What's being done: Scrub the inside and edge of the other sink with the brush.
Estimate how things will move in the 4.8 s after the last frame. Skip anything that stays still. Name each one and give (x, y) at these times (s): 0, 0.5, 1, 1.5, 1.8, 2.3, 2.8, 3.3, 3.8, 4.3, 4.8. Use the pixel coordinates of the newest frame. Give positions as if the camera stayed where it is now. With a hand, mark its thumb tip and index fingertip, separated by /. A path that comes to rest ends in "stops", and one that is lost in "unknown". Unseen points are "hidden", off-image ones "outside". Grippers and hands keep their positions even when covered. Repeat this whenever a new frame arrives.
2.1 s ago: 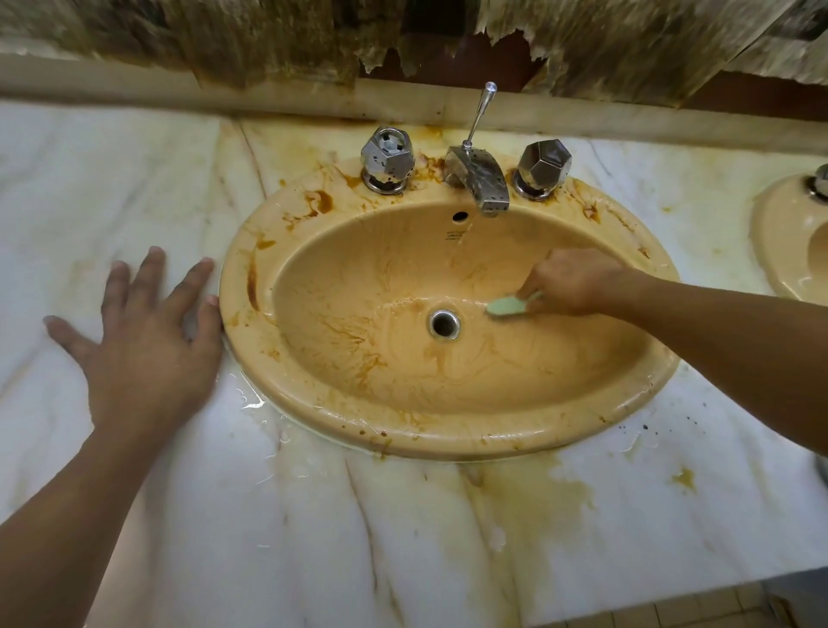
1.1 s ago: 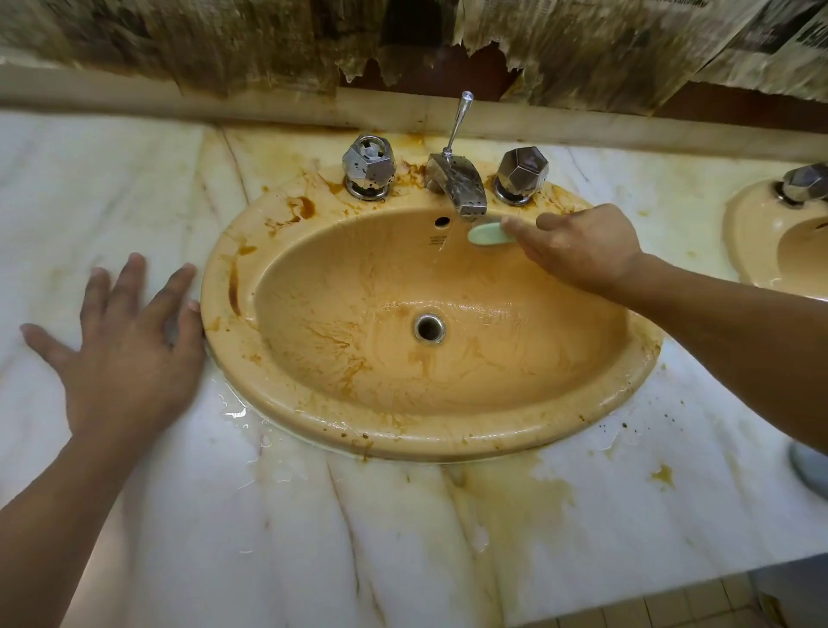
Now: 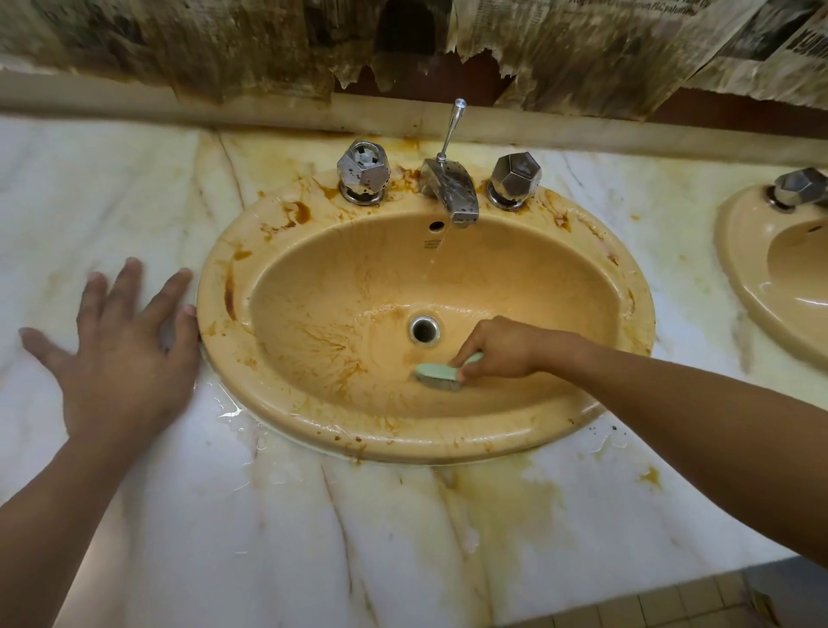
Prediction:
light green scrub brush: (445, 373) (449, 334) (431, 321) (447, 340) (426, 321) (477, 354) (496, 367) (471, 327) (450, 397) (484, 328) (456, 283)
left hand: (178, 306)/(169, 271) (178, 305)/(166, 270) (178, 305)/(166, 269) (178, 304)/(166, 269) (181, 308)/(172, 276) (182, 312)/(173, 277) (182, 309)/(172, 277) (184, 308)/(174, 275) (184, 309)/(177, 278) (228, 298)/(228, 288) (470, 304)/(450, 318)
right hand: (460, 374)/(452, 368) (463, 332)/(460, 328) (446, 323)/(439, 313) (461, 341)/(449, 329) (444, 324)/(432, 311) (488, 355)/(477, 346) (508, 363)/(496, 364) (485, 330)/(472, 319) (472, 396)/(453, 393) (512, 346)/(495, 322) (469, 349)/(481, 326)

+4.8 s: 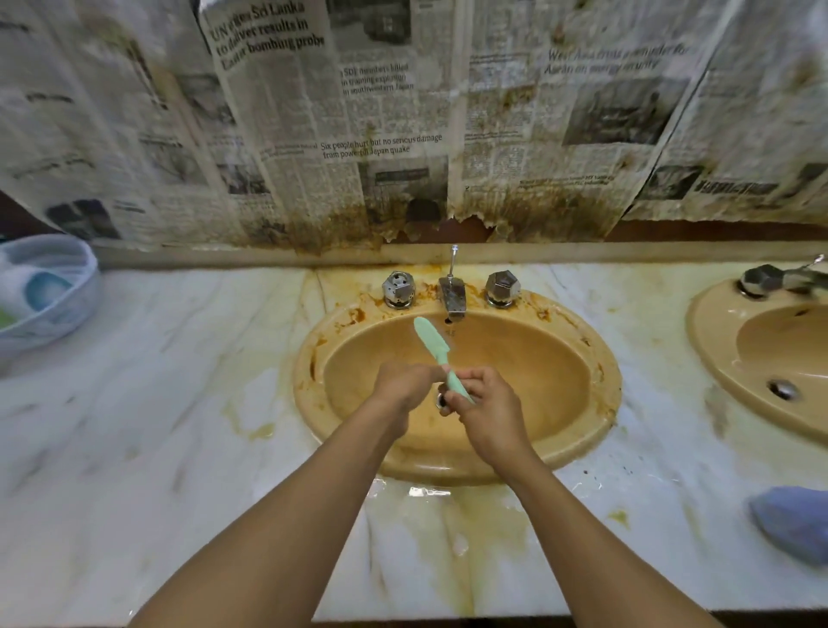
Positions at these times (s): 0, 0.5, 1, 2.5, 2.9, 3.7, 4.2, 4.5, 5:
light green scrub brush: (440, 352) (443, 350) (433, 385) (417, 357) (434, 342) (399, 354) (418, 352) (436, 369) (404, 350)
left hand: (449, 365)/(439, 375) (431, 376)/(424, 391) (423, 385)/(412, 389) (408, 359)/(397, 353) (427, 347)/(410, 344) (390, 351)/(386, 347) (408, 347)/(405, 344) (426, 370)/(423, 369) (375, 354)/(384, 347)
right hand: (450, 394)/(456, 379) (620, 402)/(628, 377) (638, 387)/(643, 364) stops

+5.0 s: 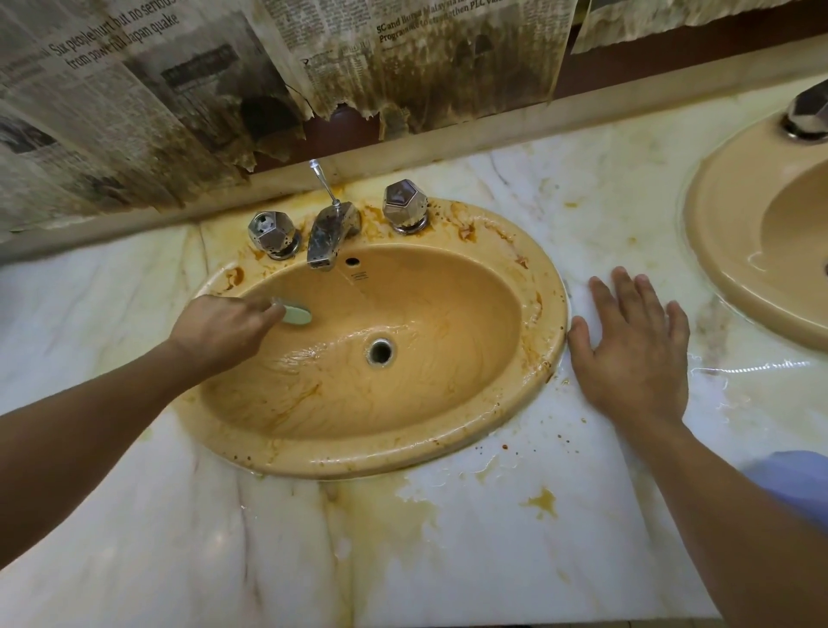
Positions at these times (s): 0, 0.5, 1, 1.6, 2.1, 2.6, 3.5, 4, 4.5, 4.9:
light green scrub brush: (291, 313) (281, 311) (256, 340) (287, 393) (269, 420) (318, 386) (319, 356) (282, 374) (283, 373) (270, 417)
left hand: (249, 327)/(260, 316) (253, 315)/(273, 300) (231, 337)/(240, 328) (270, 382)/(267, 377) (251, 411)/(243, 402) (307, 382)/(299, 381) (308, 357)/(300, 356) (269, 372)/(262, 373) (273, 373)/(263, 374) (273, 405)/(256, 402)

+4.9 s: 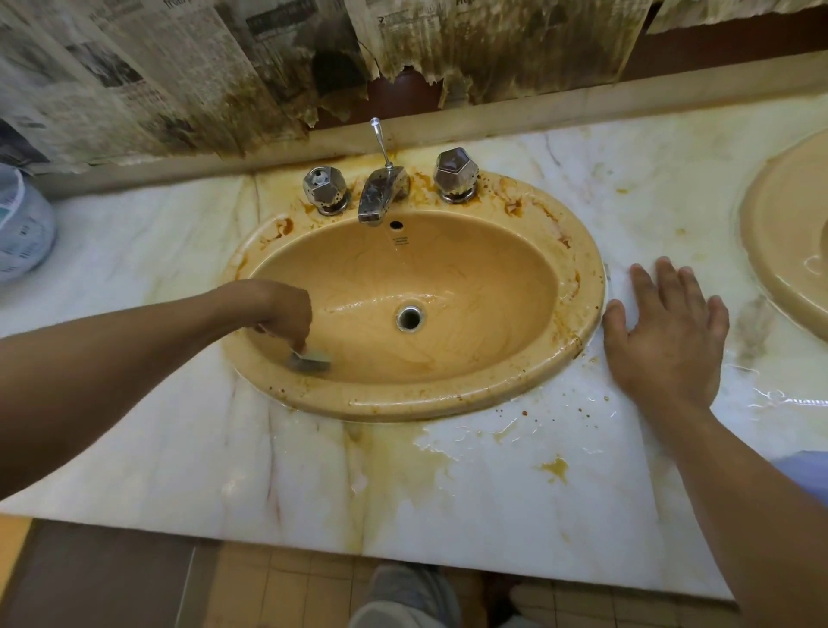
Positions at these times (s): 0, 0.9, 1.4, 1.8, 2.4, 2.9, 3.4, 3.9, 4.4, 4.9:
light green scrub brush: (304, 359) (281, 339) (337, 366) (455, 364) (466, 360) (432, 306) (432, 242) (389, 220) (416, 187) (459, 152)
left hand: (308, 347)/(293, 344) (276, 327)/(261, 327) (342, 354)/(323, 349) (440, 362)/(425, 362) (455, 361)/(437, 362) (407, 315)/(410, 319) (426, 271)/(421, 261) (319, 273)/(331, 242) (200, 257)/(208, 247) (214, 255)/(210, 236)
right hand: (621, 304)/(649, 268) (621, 302)/(649, 267) (623, 302)/(648, 266) (622, 301)/(649, 267) (623, 303)/(647, 268) (638, 306)/(635, 286) (445, 247)/(435, 265) (388, 223)/(378, 241) (416, 203)/(434, 191) (467, 158)/(471, 158)

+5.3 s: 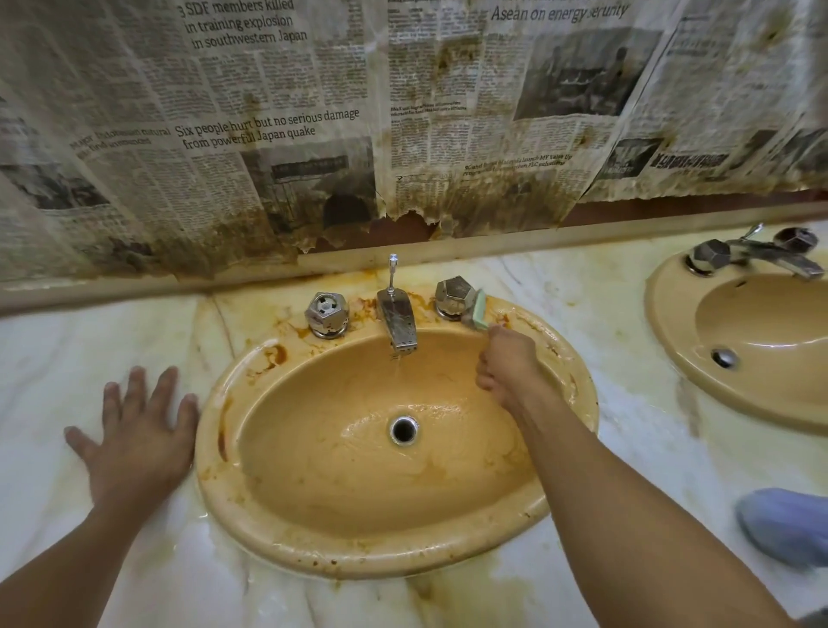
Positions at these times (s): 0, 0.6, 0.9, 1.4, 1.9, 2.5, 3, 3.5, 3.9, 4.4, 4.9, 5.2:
light green scrub brush: (480, 315) (476, 313) (490, 304) (481, 310) (462, 338) (439, 321) (453, 332) (429, 308) (420, 299) (436, 267) (436, 277) (436, 276)
right hand: (499, 339)/(480, 331) (490, 330)/(478, 335) (507, 320)/(495, 328) (494, 320)/(489, 332) (474, 352)/(471, 351) (454, 330)/(453, 327) (467, 342)/(465, 331) (444, 319)/(438, 313) (438, 315)/(430, 319) (446, 259)/(444, 260) (456, 272)/(448, 276) (454, 267)/(438, 266)

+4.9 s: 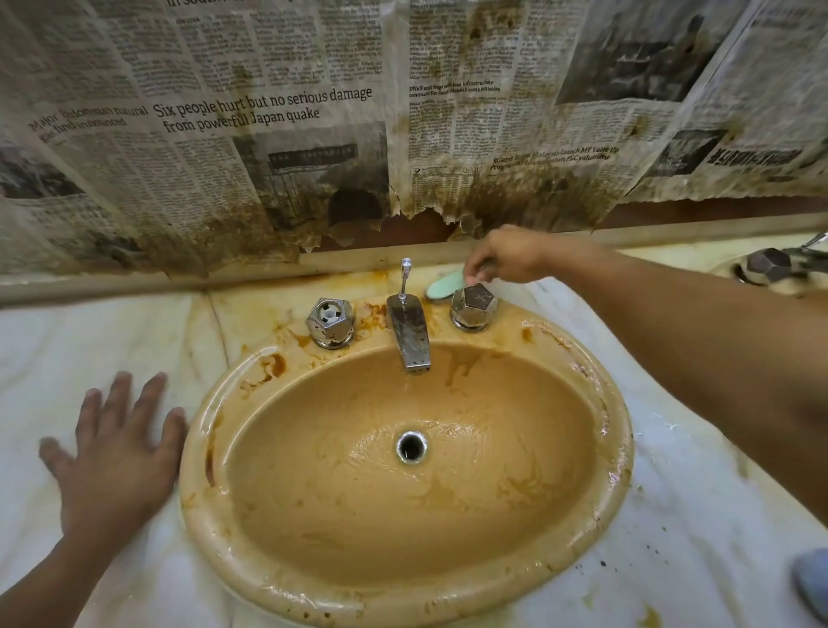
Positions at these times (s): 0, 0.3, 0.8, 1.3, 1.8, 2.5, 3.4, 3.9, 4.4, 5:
light green scrub brush: (453, 282) (453, 281) (473, 280) (500, 294) (507, 323) (500, 350) (495, 298) (462, 342) (450, 297) (512, 356)
right hand: (476, 279)/(466, 282) (474, 272)/(455, 270) (497, 262)/(478, 266) (519, 294)/(503, 291) (525, 338)/(525, 357) (510, 358)/(520, 368) (521, 321)/(512, 338) (483, 356)/(483, 359) (480, 319)/(478, 321) (522, 372)/(520, 359)

